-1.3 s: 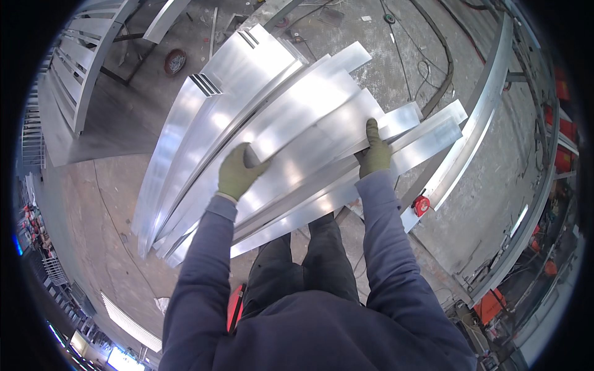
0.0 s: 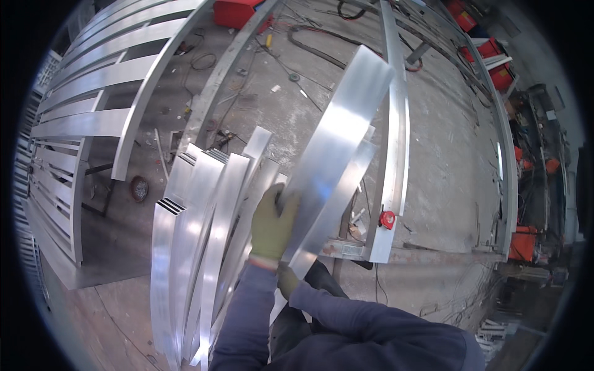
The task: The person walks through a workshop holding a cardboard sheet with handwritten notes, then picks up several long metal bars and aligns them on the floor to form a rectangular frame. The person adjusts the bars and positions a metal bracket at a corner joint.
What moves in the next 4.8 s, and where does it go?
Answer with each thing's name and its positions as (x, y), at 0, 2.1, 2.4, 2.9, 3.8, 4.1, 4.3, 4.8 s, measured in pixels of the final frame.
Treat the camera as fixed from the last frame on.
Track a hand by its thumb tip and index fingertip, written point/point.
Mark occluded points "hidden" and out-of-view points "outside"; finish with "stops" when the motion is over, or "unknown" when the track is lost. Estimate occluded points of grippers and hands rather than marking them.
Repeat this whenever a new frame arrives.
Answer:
flat aluminium bar: (320, 167) (277, 266) (272, 284) (218, 227) stops
flat aluminium bar: (329, 213) (245, 255) (245, 255) (245, 255) hidden hidden hidden hidden
flat aluminium bar: hidden hidden hidden (234, 239) (306, 252) (294, 258) (287, 266) (311, 294)
flat aluminium bar: (313, 257) (313, 257) (313, 257) (313, 257) (313, 257) (315, 249) (321, 252) (308, 283)
left hand: (295, 204)/(280, 198) (246, 337)/(247, 333) (237, 331)/(238, 322) (233, 308)/(226, 302) (305, 337)/(298, 330) (301, 340)/(296, 335) (299, 344)/(293, 338) outside
right hand: (270, 266)/(265, 262) (285, 213)/(292, 200) (286, 251)/(293, 240) (321, 227)/(328, 227) (351, 276)/(351, 258) (338, 242)/(342, 244) (352, 262)/(353, 261) outside/(360, 356)

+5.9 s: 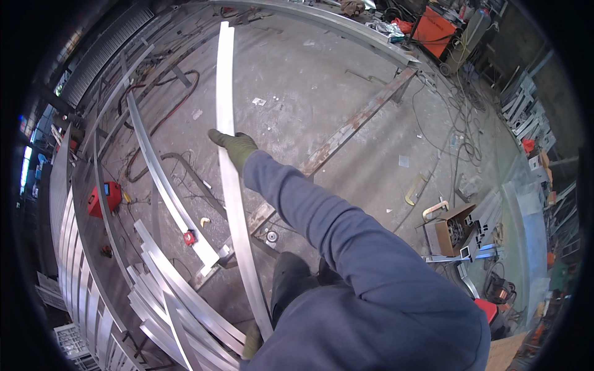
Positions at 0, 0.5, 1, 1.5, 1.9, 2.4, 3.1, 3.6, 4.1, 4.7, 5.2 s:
flat aluminium bar: (228, 190) (301, 137) (309, 104) (312, 66) (298, 31) (248, 34) (181, 45) (172, 42) (161, 55) (164, 58) (169, 55)
flat aluminium bar: (237, 195) (308, 150) (314, 125) (320, 95) (316, 61) (300, 41) (243, 27) (220, 27) (207, 32) (197, 36) (202, 35)
left hand: (261, 315)/(260, 315) (292, 208)/(289, 221) (301, 112)/(295, 125) (299, 66)/(289, 79) (289, 21)/(282, 34) (253, 14)/(244, 25) (184, 30)/(177, 36) (175, 30)/(170, 33) (166, 43)/(162, 45) (162, 51)/(158, 53) (166, 49)/(163, 52)
right hand: (207, 135)/(221, 146) (300, 82)/(303, 94) (313, 60)/(315, 73) (315, 36)/(314, 44) (308, 7)/(306, 18) outside/(291, 3) outside/(231, 3) (210, 0)/(212, 5) (195, 10)/(197, 14) (186, 19)/(186, 22) (191, 14)/(192, 18)

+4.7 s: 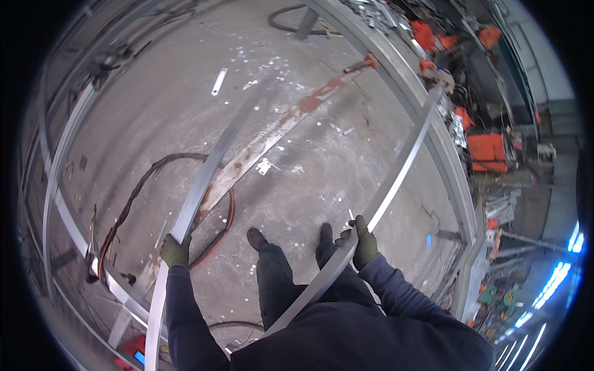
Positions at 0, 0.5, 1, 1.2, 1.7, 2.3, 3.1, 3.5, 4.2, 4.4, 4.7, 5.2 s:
flat aluminium bar: (183, 227) (202, 208) hidden hidden hidden hidden hidden hidden hidden hidden hidden hidden
flat aluminium bar: (351, 246) (394, 244) (472, 259) (475, 269) (469, 300) (465, 304) (448, 316) (464, 294) (480, 262) (479, 260) stops
long aluminium rail: (408, 70) (408, 70) (408, 70) (408, 70) (408, 70) (408, 70) (408, 70) (408, 70) (408, 70) (408, 70) (495, 211) (493, 208)
left hand: (189, 237)/(171, 238) (204, 235)/(187, 233) (343, 324)/(339, 319) (416, 322)/(411, 318) (478, 271)/(476, 265) (486, 271)/(485, 272) (471, 294)/(469, 294) (469, 288)/(467, 288) (469, 275)/(467, 275) (478, 262)/(478, 261) (489, 225)/(490, 222) (488, 223)/(486, 221)
right hand: (361, 216)/(351, 223) (402, 225)/(390, 230) (493, 241)/(479, 238) (500, 255)/(488, 253) (472, 305)/(466, 302) (453, 322)/(446, 322) (434, 329)/(430, 329) (455, 315)/(453, 311) (482, 260)/(480, 260) (480, 257)/(478, 256) stops

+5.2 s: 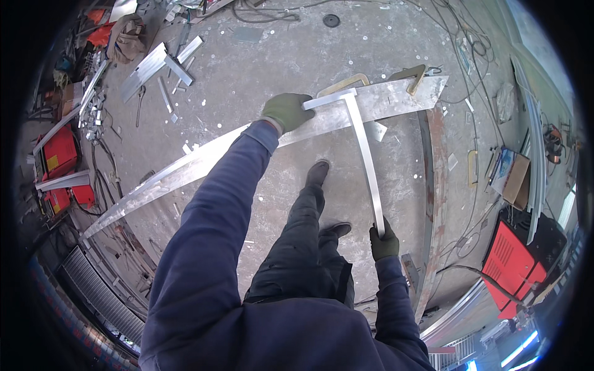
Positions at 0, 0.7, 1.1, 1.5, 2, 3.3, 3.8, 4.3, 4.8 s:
flat aluminium bar: (381, 232) (367, 228) (366, 227) (367, 227) (368, 231) (369, 221) (373, 215) stops
long aluminium rail: (204, 151) (206, 151) (203, 153) (200, 156) (207, 152) (348, 92) (350, 97) (348, 98) (341, 102)
left hand: (312, 113)/(311, 102) (321, 115)/(318, 101) (323, 117)/(322, 105) (328, 119)/(324, 102) (350, 123)/(333, 104) (370, 142)/(350, 123) (369, 146)/(349, 132) (366, 143)/(343, 127) (342, 139)/(340, 118)
right hand: (371, 229)/(379, 215) (361, 229)/(370, 215) (362, 228)/(371, 214) (363, 228)/(371, 214) (366, 233)/(377, 221) (379, 243)/(384, 237) (377, 240)/(383, 233) (373, 240)/(380, 233) (370, 239)/(377, 233)

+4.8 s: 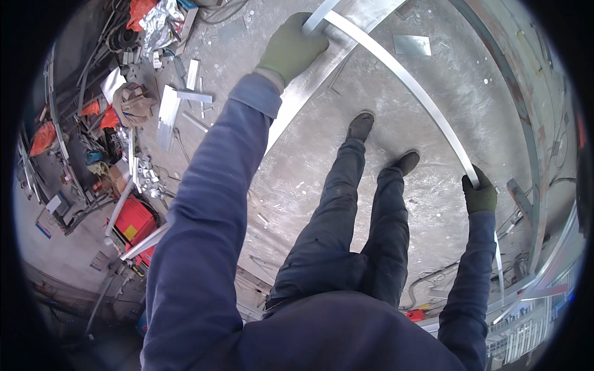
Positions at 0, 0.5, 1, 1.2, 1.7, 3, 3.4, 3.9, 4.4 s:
flat aluminium bar: (455, 144) (458, 142) (462, 143) (461, 141) (449, 74) stops
long aluminium rail: (318, 16) (317, 25) (317, 28) (320, 30) (270, 110) stops
brass-coloured F-clamp: (340, 71) hidden hidden hidden hidden (354, 58) (261, 16) (255, 33) (270, 17)
left hand: (328, 39)/(313, 22) (317, 45)/(306, 28) (318, 42)/(303, 38) (317, 48)/(299, 35) (346, 176)/(339, 163) (319, 147)/(312, 134) (249, 66)/(236, 56) (258, 26)/(251, 24) (277, 23)/(271, 17)
right hand: (464, 179)/(470, 167) (461, 179)/(468, 168) (462, 178)/(470, 168) (459, 179)/(474, 163) (384, 178)/(388, 165) (354, 62)/(354, 59) (334, 62)/(336, 63) (329, 63)/(332, 67) (325, 54)/(325, 48)

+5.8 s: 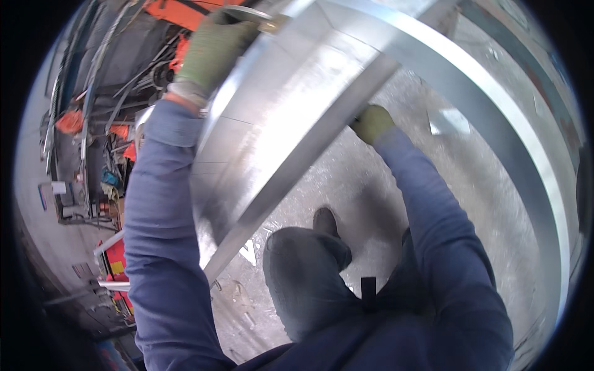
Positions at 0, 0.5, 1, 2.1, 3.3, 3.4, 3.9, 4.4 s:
brass-coloured F-clamp: (243, 15) (233, 15) (255, 21) (258, 21) (286, 14) (290, 16) (302, 12) (219, 50)
left hand: (260, 24)/(254, 26) (241, 31)/(247, 20) (257, 33)/(250, 30) (262, 29)/(255, 30) (253, 41)/(258, 35) (257, 44)/(258, 39) (241, 54)/(246, 52) (210, 59)/(215, 55)
right hand: (346, 121)/(351, 118) (357, 123)/(357, 117) (377, 137)/(363, 135) (373, 122)/(357, 117) (361, 122)/(352, 129) (366, 123)/(355, 127) (376, 121)/(366, 127) (320, 182)/(333, 180)

